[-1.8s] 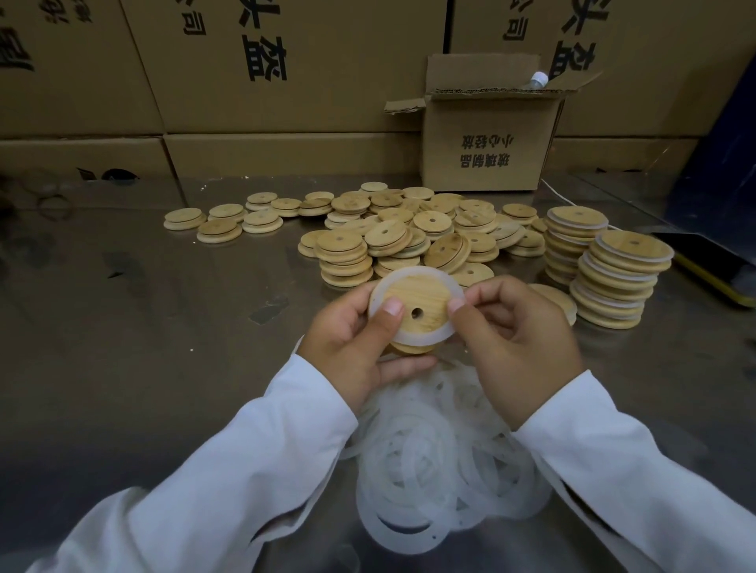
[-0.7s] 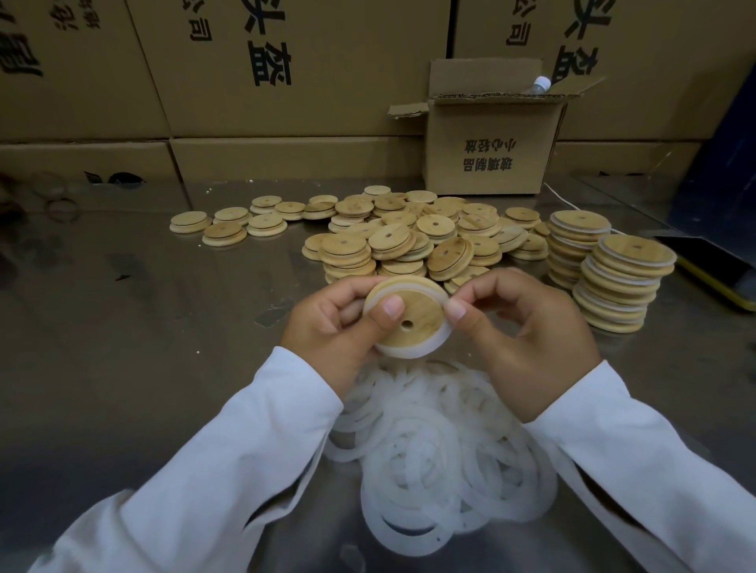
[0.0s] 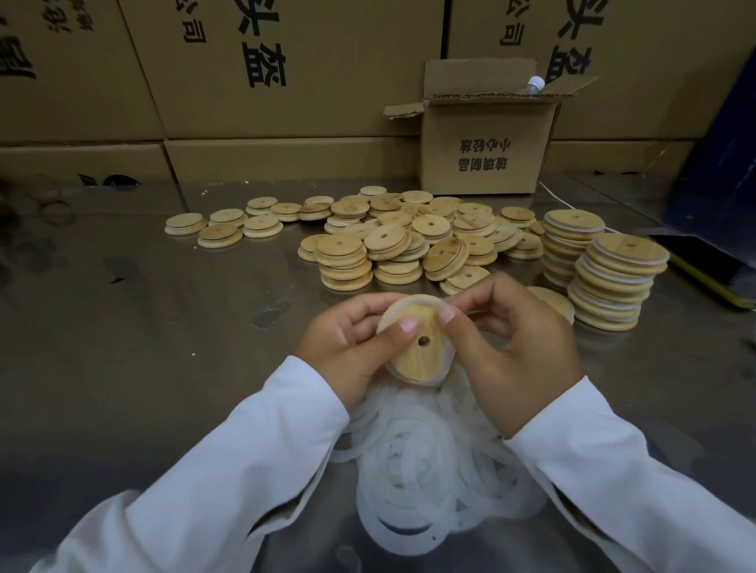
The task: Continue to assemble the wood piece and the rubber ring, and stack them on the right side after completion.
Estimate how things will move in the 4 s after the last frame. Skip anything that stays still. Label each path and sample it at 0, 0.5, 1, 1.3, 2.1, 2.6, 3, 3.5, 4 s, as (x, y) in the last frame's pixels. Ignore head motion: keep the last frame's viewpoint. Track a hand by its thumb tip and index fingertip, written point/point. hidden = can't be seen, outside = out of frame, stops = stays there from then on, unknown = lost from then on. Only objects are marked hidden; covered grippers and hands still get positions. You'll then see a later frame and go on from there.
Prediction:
round wooden lid with hole: (419, 340) (411, 337) (408, 332) (417, 358) (402, 350) (408, 346) (408, 353) (397, 360) (382, 365)
translucent rubber ring: (418, 340) (413, 335) (401, 331) (408, 355) (401, 344) (403, 341) (408, 344) (405, 340) (398, 341)
left hand: (414, 330)/(419, 302) (412, 318)/(414, 293) (404, 313)/(404, 297) (413, 327)/(415, 311) (407, 320)/(414, 300) (405, 320)/(406, 297) (410, 317)/(418, 294) (401, 308)/(412, 293) (406, 308)/(405, 287)
right hand: (437, 307)/(444, 314) (439, 300)/(445, 308) (415, 319)/(428, 312) (420, 321)/(424, 327) (422, 320)/(428, 325) (421, 325)/(429, 333) (426, 313)/(433, 323) (431, 308)/(435, 320) (421, 314)/(428, 326)

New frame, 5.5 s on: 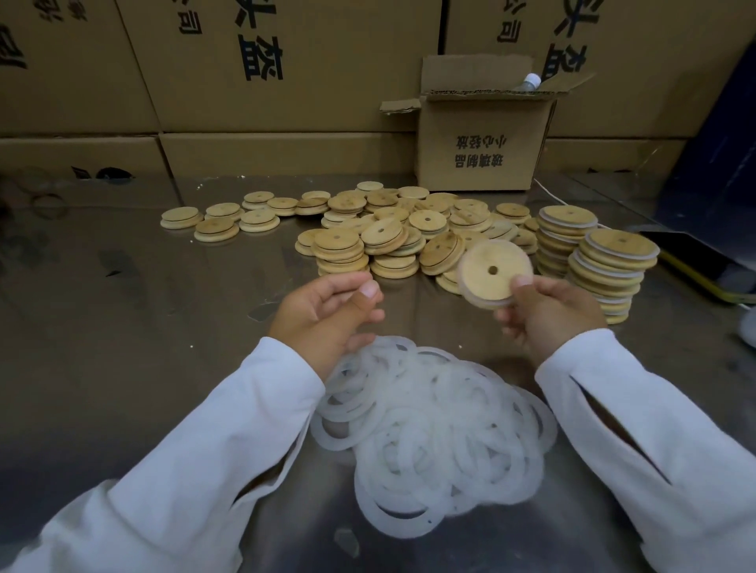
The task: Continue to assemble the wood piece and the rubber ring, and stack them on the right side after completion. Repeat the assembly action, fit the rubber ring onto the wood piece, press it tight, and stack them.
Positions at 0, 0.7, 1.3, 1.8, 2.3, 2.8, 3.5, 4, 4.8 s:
round wooden lid with hole: (494, 273) (536, 288) stops
translucent rubber ring: (494, 275) (534, 294) stops
round wooden lid with hole: (338, 242) (338, 242) (339, 241) (369, 219) (422, 298) (384, 308) (408, 322) (426, 332) (418, 300)
translucent rubber ring: hidden hidden hidden hidden hidden hidden (432, 326) (426, 323) (419, 299)
left hand: (372, 282)/(377, 272) (366, 287)/(372, 279) (367, 246)/(321, 199) (392, 242)/(360, 183) (429, 290)/(411, 280) (375, 285)/(389, 292) (391, 281)/(411, 285) (419, 300)/(440, 293) (410, 285)/(427, 271)
right hand: (508, 275)/(506, 274) (567, 270)/(575, 285) (472, 292)/(476, 280) (461, 284)/(469, 281) (427, 296)/(421, 290) (430, 361)/(441, 367) (449, 296)/(445, 301) (441, 291)/(449, 291) (451, 272)/(453, 278)

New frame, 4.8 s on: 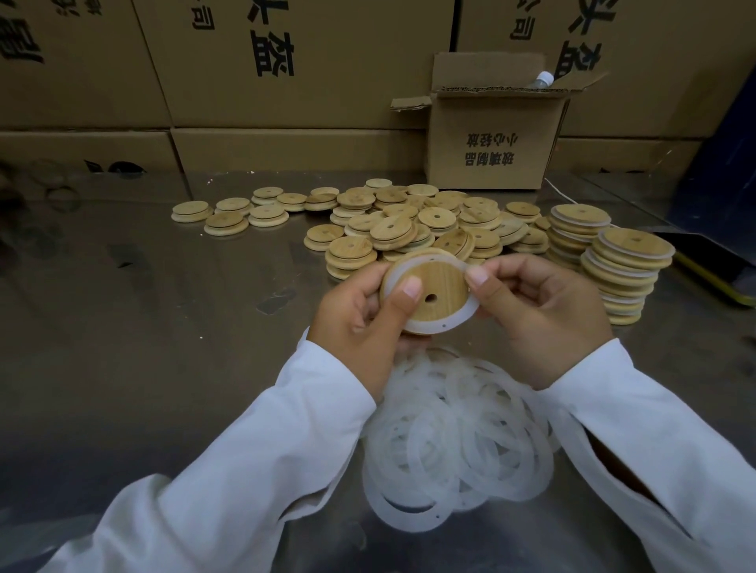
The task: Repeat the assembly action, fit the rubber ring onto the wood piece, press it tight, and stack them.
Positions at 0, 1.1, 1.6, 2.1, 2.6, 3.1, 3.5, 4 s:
round wooden lid with hole: (429, 294) (429, 338) (421, 321) (416, 324) (419, 326) (430, 328) (423, 337) (417, 326)
translucent rubber ring: (430, 293) (428, 338) (423, 322) (419, 325) (420, 328) (433, 328) (425, 336) (422, 327)
left hand: (422, 278)/(438, 265) (432, 313)/(437, 297) (420, 300)/(427, 281) (408, 300)/(420, 287) (413, 300)/(420, 288) (431, 328)/(428, 294) (440, 315)/(441, 308) (420, 305)/(432, 297)
right hand: (463, 267)/(465, 273) (445, 298)/(445, 301) (444, 285)/(449, 297) (440, 287)/(443, 301) (438, 291)/(447, 294) (454, 290)/(459, 302) (442, 295)/(446, 306) (444, 291)/(450, 302)

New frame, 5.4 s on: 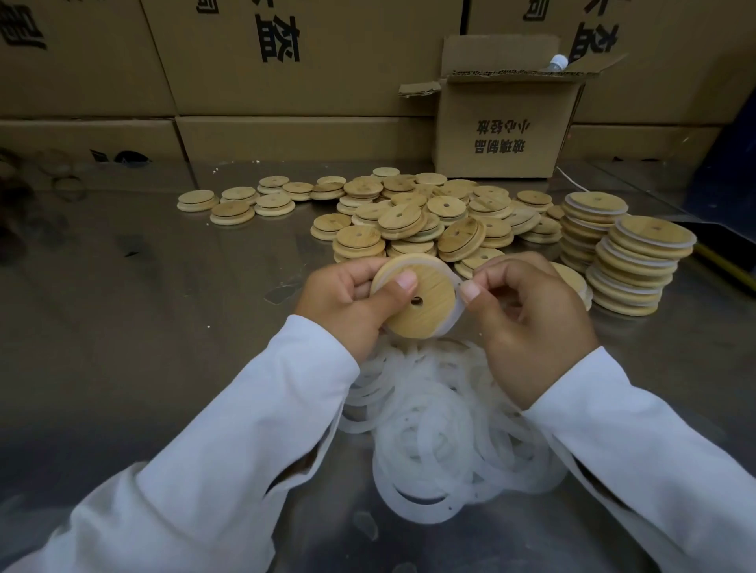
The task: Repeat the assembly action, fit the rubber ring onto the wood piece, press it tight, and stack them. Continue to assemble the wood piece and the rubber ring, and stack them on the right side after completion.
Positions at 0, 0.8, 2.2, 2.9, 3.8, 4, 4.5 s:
round wooden lid with hole: (416, 298) (420, 306) (465, 280) (562, 261) stops
translucent rubber ring: (421, 297) (422, 306) (465, 282) (564, 265) stops
round wooden lid with hole: (358, 240) (358, 240) (358, 240) (358, 240) (432, 235) (442, 277) (391, 281)
left hand: (410, 274)/(421, 264) (415, 290)/(419, 272) (406, 280)/(405, 262) (361, 240)/(364, 227) (456, 278)/(428, 186) (469, 330)/(449, 223) (394, 271)/(399, 277)
right hand: (458, 281)/(463, 295) (447, 288)/(458, 297) (485, 271)/(488, 270) (560, 250)/(582, 247) (483, 248)/(469, 254) (456, 280)/(448, 279) (453, 307)/(462, 317)

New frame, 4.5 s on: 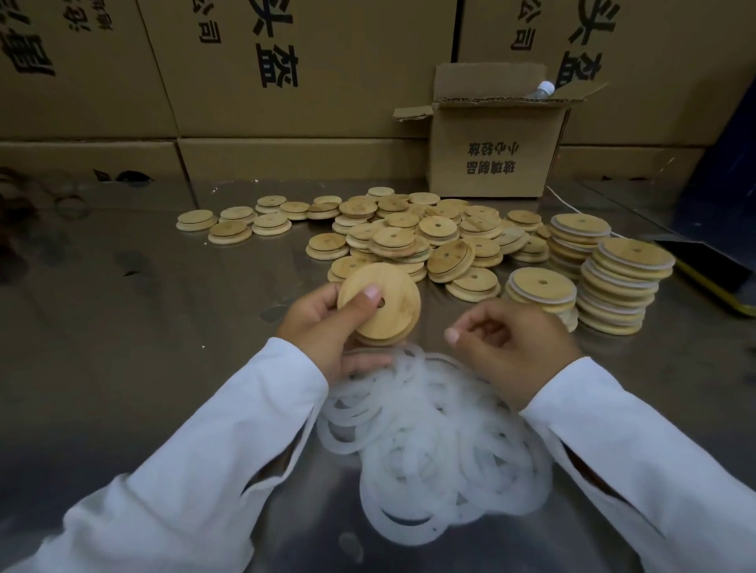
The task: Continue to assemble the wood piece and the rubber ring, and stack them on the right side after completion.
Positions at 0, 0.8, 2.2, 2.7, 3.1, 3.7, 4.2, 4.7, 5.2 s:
round wooden lid with hole: (379, 304) (395, 320) (434, 340) (434, 336) (430, 336) (429, 333) (418, 308) (412, 337) (403, 325)
translucent rubber ring: hidden (457, 378) (437, 335) (433, 328) (431, 330) (431, 326) (418, 302) (409, 334) (403, 324)
left hand: (381, 295)/(387, 299) (396, 307)/(404, 284) (426, 331)/(449, 316) (424, 321)/(448, 316) (419, 325)/(437, 318) (415, 321)/(432, 315) (401, 301)/(416, 290) (413, 315)/(420, 306) (398, 301)/(403, 299)
right hand: (440, 328)/(449, 338) (453, 349)/(464, 350) (448, 295)/(453, 296) (450, 291)/(452, 302) (450, 291)/(450, 306) (454, 294)/(454, 310) (446, 298)/(452, 302) (430, 310)/(433, 315) (433, 303)/(437, 312)

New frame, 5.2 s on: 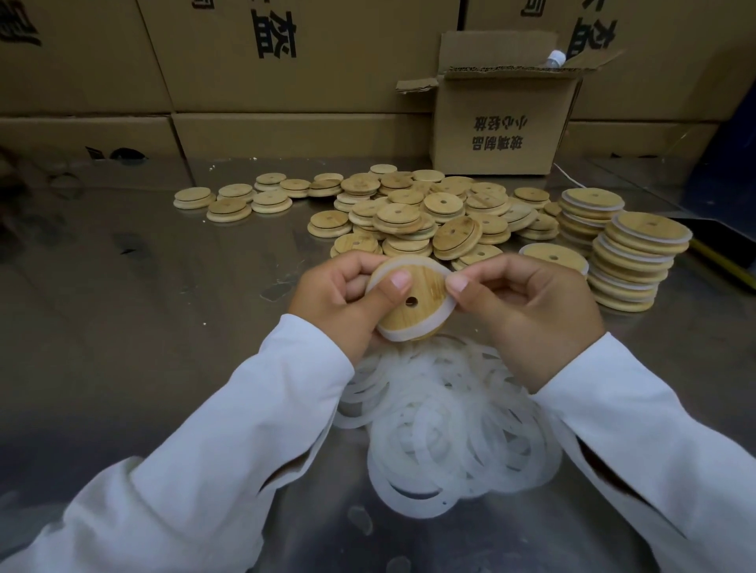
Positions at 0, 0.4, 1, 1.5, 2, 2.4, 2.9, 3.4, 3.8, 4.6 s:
round wooden lid with hole: (411, 299) (411, 295) (421, 313) (418, 309) (413, 308) (406, 304) (424, 326) (413, 314) stops
translucent rubber ring: (411, 298) (410, 294) (420, 312) (420, 310) (414, 309) (407, 304) (424, 327) (417, 313) stops
left hand: (406, 274)/(411, 273) (413, 271)/(409, 268) (429, 295)/(422, 266) (431, 290)/(432, 259) (424, 287)/(419, 259) (405, 277)/(403, 256) (430, 300)/(432, 281) (412, 289)/(422, 280) (409, 287)/(416, 277) (420, 295)/(424, 277)
right hand: (443, 275)/(447, 284) (435, 288)/(446, 278) (441, 284)/(449, 293) (445, 279)/(455, 289) (434, 279)/(448, 288) (425, 282)/(449, 281) (441, 290)/(445, 298) (445, 279)/(449, 291) (434, 290)/(444, 299) (443, 276)/(448, 288)

